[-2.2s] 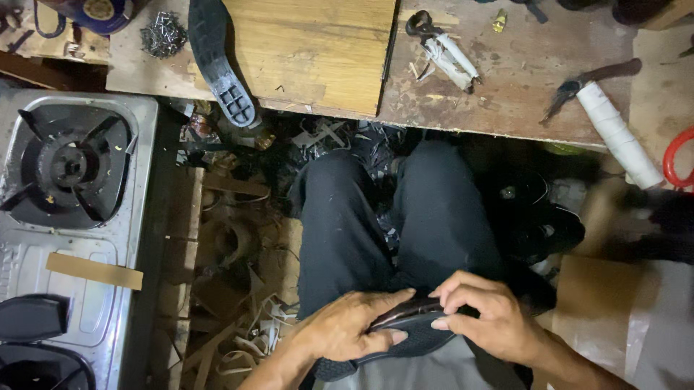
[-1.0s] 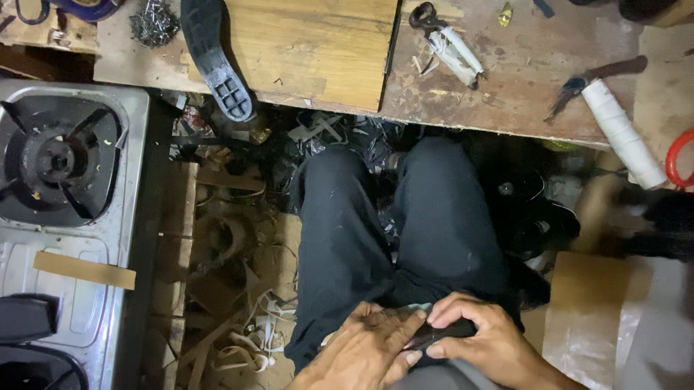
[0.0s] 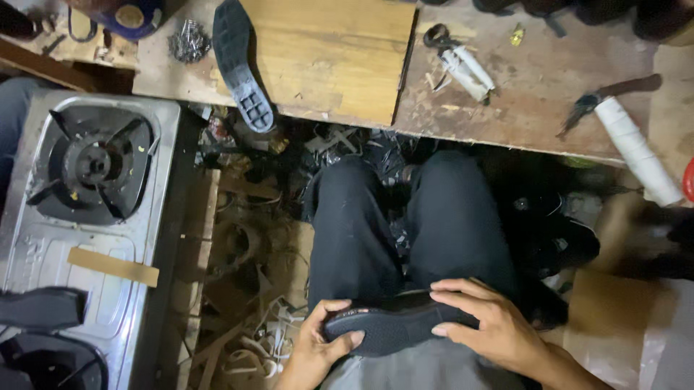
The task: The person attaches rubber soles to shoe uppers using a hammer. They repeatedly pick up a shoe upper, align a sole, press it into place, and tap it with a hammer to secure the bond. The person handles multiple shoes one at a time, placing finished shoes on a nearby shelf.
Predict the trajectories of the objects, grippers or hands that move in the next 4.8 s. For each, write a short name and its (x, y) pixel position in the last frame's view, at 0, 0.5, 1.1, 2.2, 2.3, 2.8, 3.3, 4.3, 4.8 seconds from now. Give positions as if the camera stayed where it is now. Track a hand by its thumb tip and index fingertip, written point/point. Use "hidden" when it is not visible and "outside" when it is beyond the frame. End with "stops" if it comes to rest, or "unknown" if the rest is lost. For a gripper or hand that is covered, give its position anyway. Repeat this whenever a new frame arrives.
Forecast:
brown shoe with black rubber sole: (397, 324) (407, 319) (397, 319) (424, 353) (426, 355) (427, 355) (401, 320) (405, 318) (416, 340)
left hand: (362, 337)/(354, 308) (394, 349)/(390, 302) (362, 344)/(362, 293) outside/(410, 354) outside/(416, 358) outside/(411, 344) (406, 344)/(393, 307) (403, 344)/(397, 293) (416, 377)/(417, 334)
right hand: (439, 330)/(432, 293) (424, 342)/(437, 332) (432, 329)/(437, 304) (423, 379)/(440, 366) (428, 383)/(446, 369) (426, 372)/(436, 343) (404, 339)/(418, 328) (408, 337)/(422, 321) (420, 352)/(437, 341)

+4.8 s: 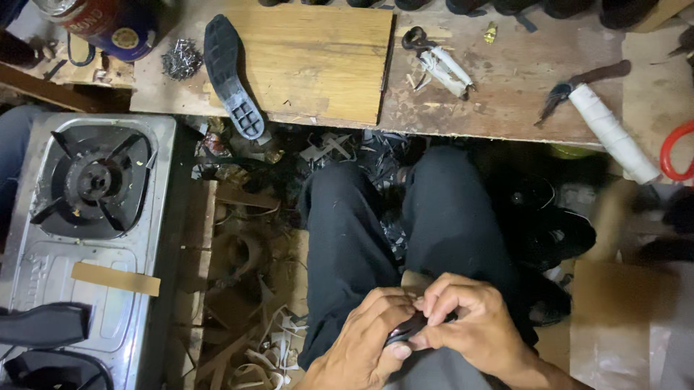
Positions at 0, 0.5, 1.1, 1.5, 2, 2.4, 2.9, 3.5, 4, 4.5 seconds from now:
brown shoe with black rubber sole: (412, 321) (411, 316) (395, 269) (396, 260) (429, 271) (418, 272) (444, 274) (451, 278) (444, 290) (452, 299)
left hand: (411, 351)/(412, 312) (408, 334)/(413, 308) (327, 188)/(344, 184) (340, 195)/(337, 176) (402, 304)/(386, 228) (425, 309)/(416, 231) (456, 306)/(450, 232) (462, 301)/(456, 243) (450, 308)/(452, 253) (449, 336)/(473, 278)
right hand: (419, 335)/(434, 322) (416, 330)/(431, 317) (438, 272)/(406, 271) (438, 258)/(405, 265) (435, 266)/(419, 254) (466, 264)/(456, 235) (461, 285)/(463, 262) (462, 285)/(465, 257) (453, 303)/(464, 279) (461, 328)/(468, 292)

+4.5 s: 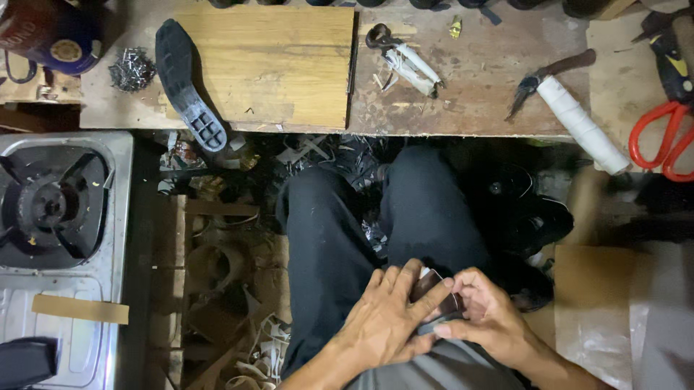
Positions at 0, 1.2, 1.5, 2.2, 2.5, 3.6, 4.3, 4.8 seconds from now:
brown shoe with black rubber sole: (432, 301) (391, 302) (397, 324) (407, 305) (404, 300) (395, 279) (391, 276) (419, 291)
hammer with white wrapped handle: (570, 112) (570, 112) (570, 112) (501, 294) (478, 301) (489, 288) (474, 255) (528, 315)
left hand: (430, 341)/(450, 280) (337, 257)/(349, 232) (353, 265)/(374, 232) (379, 224)/(383, 221) (392, 223)/(389, 219) (418, 262)/(383, 216) (413, 248)/(386, 209) (442, 315)/(420, 260)
right hand: (442, 329)/(448, 292) (445, 318)/(416, 301) (524, 197)/(529, 173) (493, 264)/(480, 229) (456, 276)/(445, 259) (451, 263)/(450, 275) (432, 234)/(427, 237) (479, 314)/(474, 280)

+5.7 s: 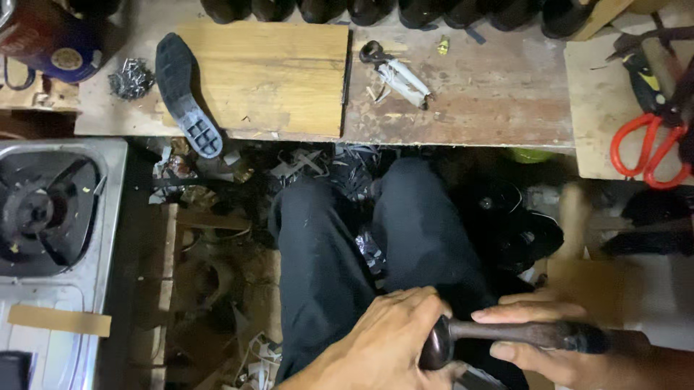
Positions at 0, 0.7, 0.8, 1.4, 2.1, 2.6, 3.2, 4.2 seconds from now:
brown shoe with black rubber sole: (436, 349) (446, 373) (444, 372) (446, 331) (381, 257) (380, 261) (382, 257) (387, 263)
hammer with white wrapped handle: (534, 340) (526, 324) (525, 325) (535, 307) (475, 355) (472, 368) (464, 295) (446, 260)
left hand: (454, 373)/(434, 322) (448, 353)/(468, 315) (447, 359)/(464, 307) (469, 364)/(439, 249) (375, 265)/(416, 275) (376, 273)/(397, 276) (379, 278)/(395, 275) (381, 282)/(399, 278)
right hand: (503, 354)/(483, 319) (494, 353)/(471, 339) (492, 348)/(470, 330) (489, 319)/(480, 273) (441, 353)/(447, 314) (431, 355)/(432, 329) (433, 287)/(430, 282) (423, 240)/(432, 269)

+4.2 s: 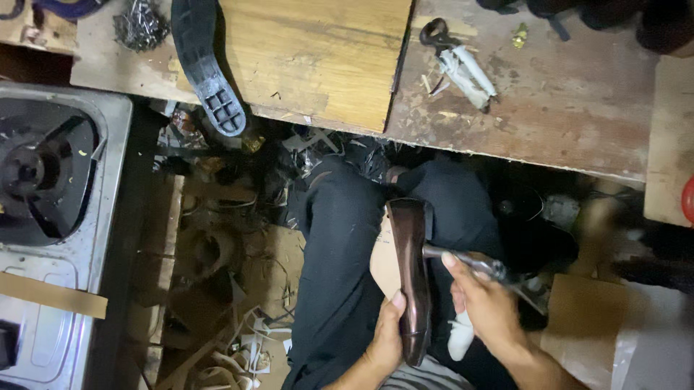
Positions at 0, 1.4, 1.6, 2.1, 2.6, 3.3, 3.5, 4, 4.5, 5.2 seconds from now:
brown shoe with black rubber sole: (406, 275) (412, 278) (414, 266) (420, 329) outside (423, 388) (414, 357) (403, 294) (407, 286) (412, 287)
hammer with white wrapped handle: (475, 287) (501, 287) (502, 263) (527, 340) outside (504, 352) (496, 366) (515, 355) (501, 340) (503, 342)
left hand: (398, 296)/(415, 292) (426, 275)/(418, 243) (429, 265)/(420, 234) (429, 363)/(432, 308) outside/(429, 387) outside/(426, 366) (376, 369)/(371, 323) (391, 308)/(407, 293) (407, 302)/(406, 280) (406, 312)/(410, 286)
right hand: (452, 260)/(457, 293) (461, 276)/(464, 287) (465, 260)/(469, 278) (492, 339)/(480, 318) outside/(467, 375) (469, 387)/(464, 320) outside/(446, 306) (476, 337)/(466, 302) (459, 329)/(451, 319) (471, 345)/(475, 334)

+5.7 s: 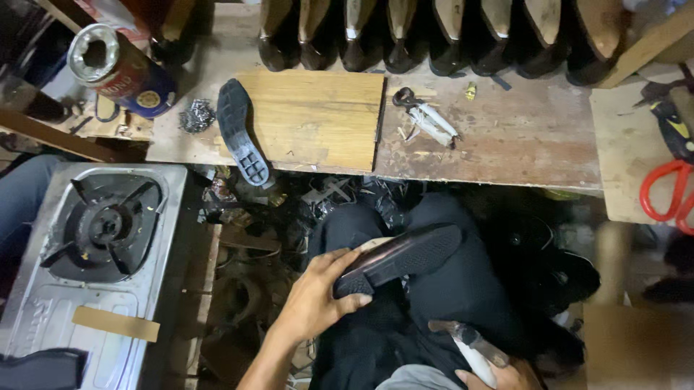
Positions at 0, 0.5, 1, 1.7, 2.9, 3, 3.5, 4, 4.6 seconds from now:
brown shoe with black rubber sole: (399, 260) (407, 243) (408, 244) (420, 240) (425, 243) (424, 241) (422, 238) (428, 247) (432, 332)
hammer with white wrapped handle: (477, 360) (535, 366) (578, 369) (592, 367) (672, 375) (621, 367) (488, 292) (562, 158) (579, 165)
left hand: (367, 306)/(355, 251) (360, 246)/(362, 236) (362, 249)/(363, 239) (407, 272)/(408, 206) (409, 277)/(413, 212) (410, 276)/(414, 209) (409, 274)/(412, 207) (422, 297)/(410, 223) (422, 367)/(446, 308)
right hand: (453, 374)/(457, 333) (542, 368)/(517, 350) (502, 352)/(492, 332) (564, 366)/(548, 344) (621, 349)/(581, 326) (517, 338)/(502, 317) (468, 309)/(477, 283) (564, 187)/(581, 158) (484, 341)/(467, 296)

